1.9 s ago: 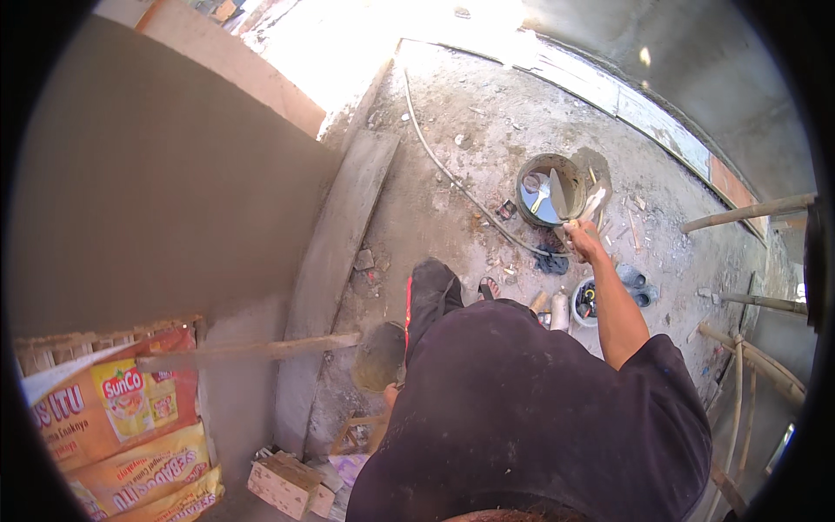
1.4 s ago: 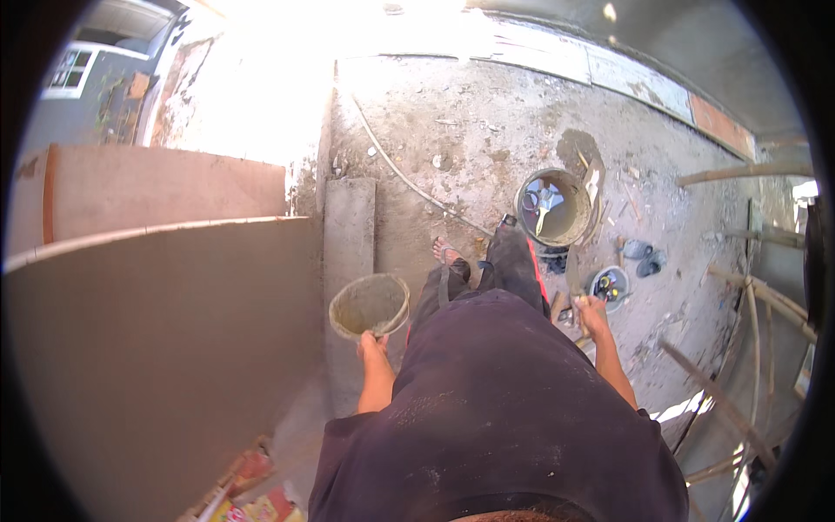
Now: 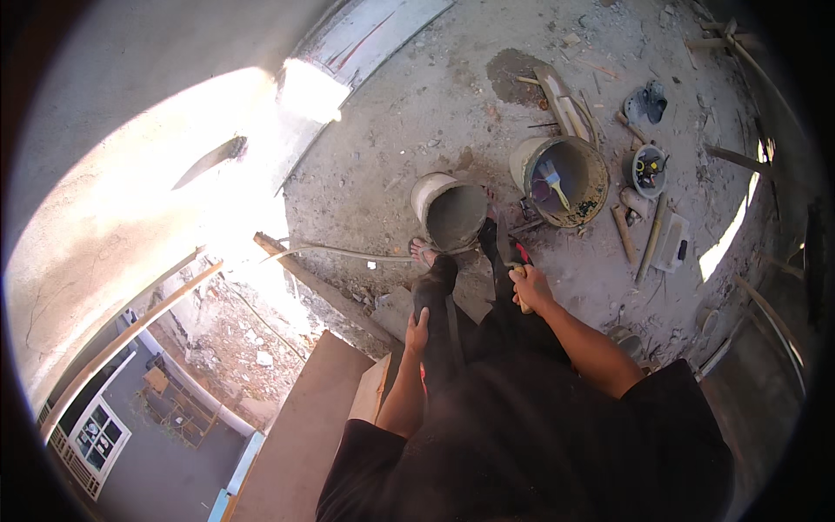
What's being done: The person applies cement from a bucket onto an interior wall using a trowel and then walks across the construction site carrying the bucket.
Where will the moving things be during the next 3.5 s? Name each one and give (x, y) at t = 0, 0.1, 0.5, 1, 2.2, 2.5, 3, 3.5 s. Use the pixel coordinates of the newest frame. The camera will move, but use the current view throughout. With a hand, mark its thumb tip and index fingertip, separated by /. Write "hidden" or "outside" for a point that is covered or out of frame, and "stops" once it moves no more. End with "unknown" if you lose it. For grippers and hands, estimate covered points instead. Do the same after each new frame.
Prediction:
trowel with wooden handle: (509, 254) (513, 245) (568, 274) (511, 358) (463, 355) (492, 350) (477, 343) (459, 358)
left hand: (426, 306)/(418, 306) (414, 309)/(417, 312) (413, 279)/(414, 282) (419, 278)/(413, 274) (441, 298)/(442, 288) (442, 307)/(447, 299) (449, 282)/(448, 274) (448, 286)/(443, 282)
right hand: (513, 271)/(517, 278) (514, 261)/(516, 269) (541, 294)/(542, 296) (494, 354)/(489, 356) (454, 356)/(449, 357) (474, 357)/(467, 359) (469, 351)/(461, 351) (466, 362)/(457, 359)

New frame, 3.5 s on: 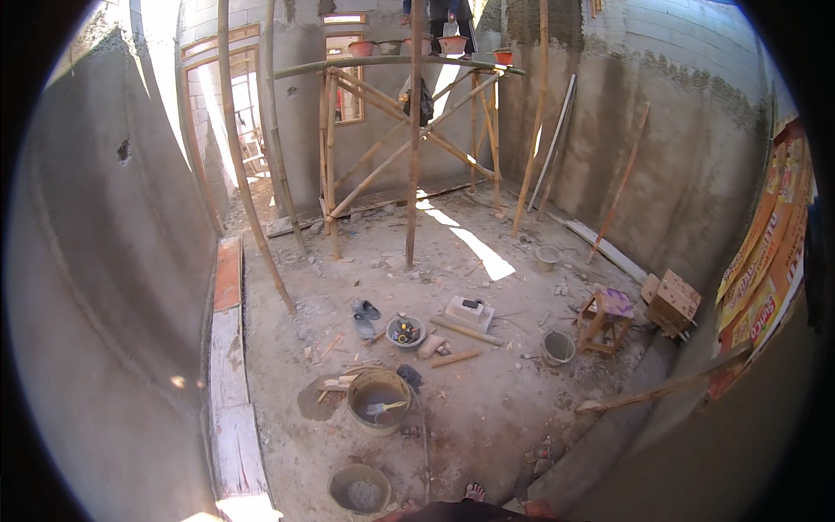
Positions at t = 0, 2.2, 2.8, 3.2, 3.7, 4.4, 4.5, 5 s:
trowel with wooden handle: (514, 505) hidden (599, 397) (615, 353) (622, 345) (626, 294) (617, 296) (617, 296)
left hand: (419, 499)/(422, 504) (480, 407)/(471, 405) (508, 363)/(499, 369) (522, 350)/(513, 360) (529, 359)/(522, 369) (574, 372)/(562, 379) (579, 379)/(567, 384) (556, 401)/(548, 403)
right hand: (519, 499)/(516, 507) (565, 425)/(563, 432) (575, 431)/(573, 434) (601, 385)/(601, 392) (607, 378)/(611, 387) (610, 320)/(612, 326) (603, 328)/(604, 335) (604, 371)/(604, 372)

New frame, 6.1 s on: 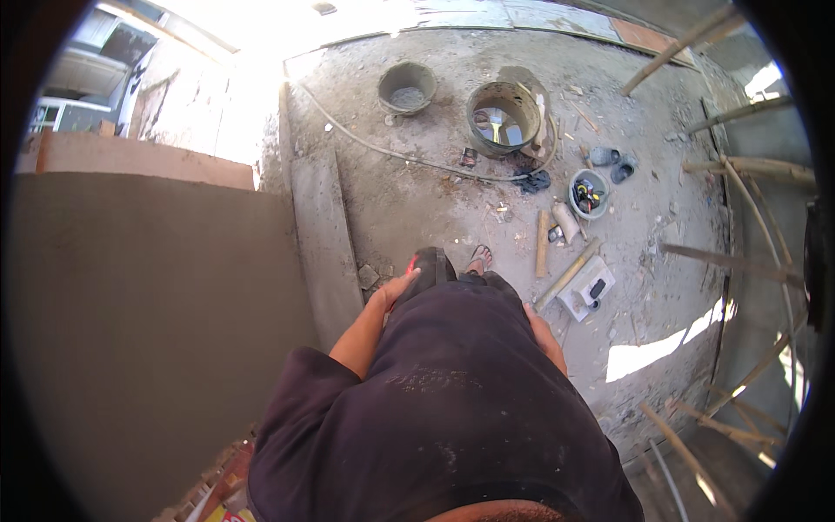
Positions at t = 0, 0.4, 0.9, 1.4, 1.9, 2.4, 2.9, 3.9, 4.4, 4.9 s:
small grey cement bucket: (407, 89) (407, 89) (407, 89) (407, 89) (428, 91) (420, 88) (420, 80) (399, 27) (293, 7) (267, 41)
left hand: (417, 270)/(414, 281) (397, 241)/(409, 254) (403, 187)/(411, 208) (445, 142)/(434, 179) (434, 143)/(415, 179) (433, 146)/(412, 180) (439, 137)/(421, 171) (303, 106)/(304, 129) (230, 105)/(242, 111) (203, 143)/(209, 151)
right hand: (518, 305)/(510, 307) (498, 238)/(496, 231) (437, 120)/(430, 114) (409, 87)/(402, 85) (430, 107)/(427, 105) (419, 106)/(406, 113) (447, 60)/(442, 57) (413, 5)/(412, 16) outside (273, 19)/(283, 26)

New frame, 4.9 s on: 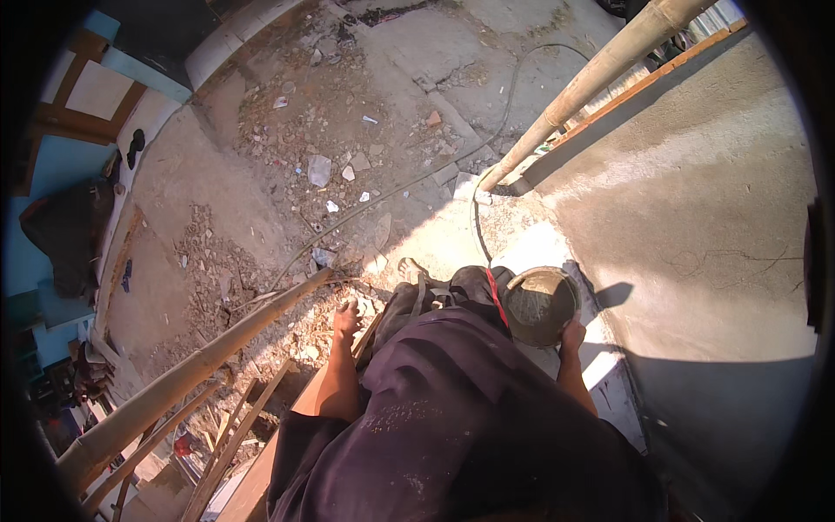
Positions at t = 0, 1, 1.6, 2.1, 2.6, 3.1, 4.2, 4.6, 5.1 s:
small grey cement bucket: (540, 304) (454, 81) (407, 107) (433, 58) (444, 26) (521, 61) (653, 155) (680, 183) (685, 197)
left hand: (359, 306)/(356, 308) (301, 119)/(303, 127) (373, 10)/(370, 18) outside outside (535, 14)/(532, 17) (641, 81)/(637, 81) (658, 111)/(657, 110) (720, 175)/(716, 175)
right hand: (574, 311)/(564, 325) (492, 112)/(480, 130) (430, 121)/(414, 132) (419, 82)/(405, 87) (432, 44)/(422, 42) (517, 83)/(508, 79) (641, 143)/(633, 135) (675, 189)/(669, 181) (684, 205)/(679, 200)

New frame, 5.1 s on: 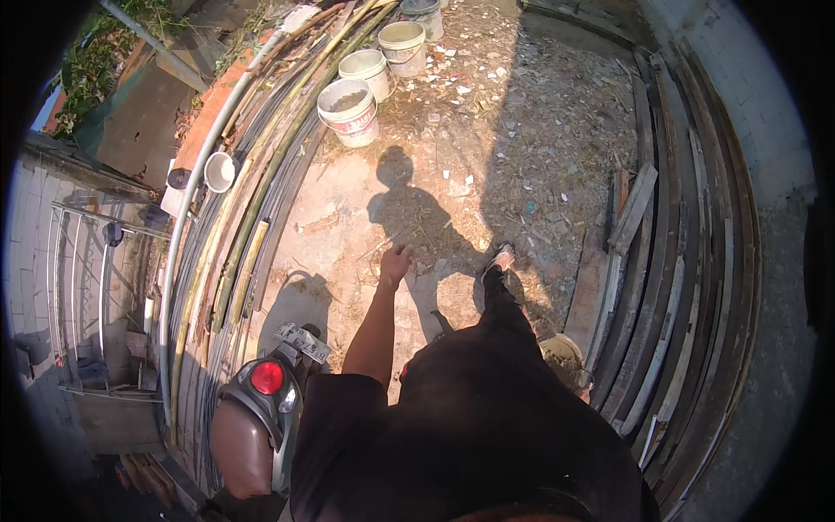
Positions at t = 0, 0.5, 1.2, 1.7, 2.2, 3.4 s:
small grey cement bucket: (561, 359) (590, 283) (592, 185) (619, 141) (619, 78) (623, 35)
left hand: (410, 249)/(409, 249) (455, 246)/(447, 259) (495, 43)/(494, 48) (517, 67)/(513, 72) (547, 2)/(544, 6) outside
right hand: (592, 374)/(582, 380) (607, 292)/(611, 294) (608, 207)/(609, 212) (635, 142)/(638, 148) (650, 98)/(642, 94) (636, 39)/(633, 42)

